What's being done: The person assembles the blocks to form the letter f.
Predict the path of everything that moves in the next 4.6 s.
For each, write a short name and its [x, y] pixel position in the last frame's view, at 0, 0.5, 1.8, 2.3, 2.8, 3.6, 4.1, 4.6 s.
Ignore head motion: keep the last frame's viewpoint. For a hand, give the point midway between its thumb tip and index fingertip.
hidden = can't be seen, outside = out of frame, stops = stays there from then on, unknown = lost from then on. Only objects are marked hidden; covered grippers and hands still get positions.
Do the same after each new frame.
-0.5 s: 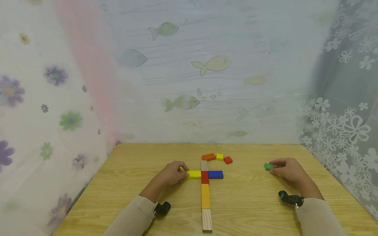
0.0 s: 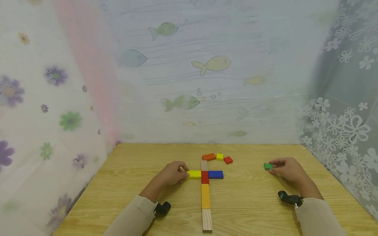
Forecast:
small green block: [268, 167] [266, 166] [258, 163] [251, 162] [245, 162] [238, 164] [236, 166] [232, 163]
right hand: [267, 167] [265, 166] [256, 164] [249, 163] [244, 163] [237, 165] [235, 165] [231, 163]

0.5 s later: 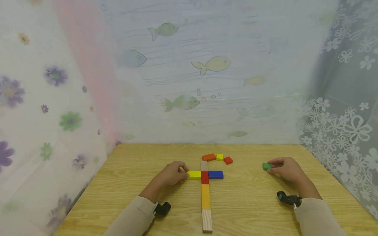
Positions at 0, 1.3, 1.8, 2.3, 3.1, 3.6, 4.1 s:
small green block: [266, 167] [258, 164] [251, 162] [245, 163] [239, 164] [236, 166] [232, 163]
right hand: [265, 167] [256, 164] [249, 163] [244, 163] [237, 165] [235, 166] [231, 163]

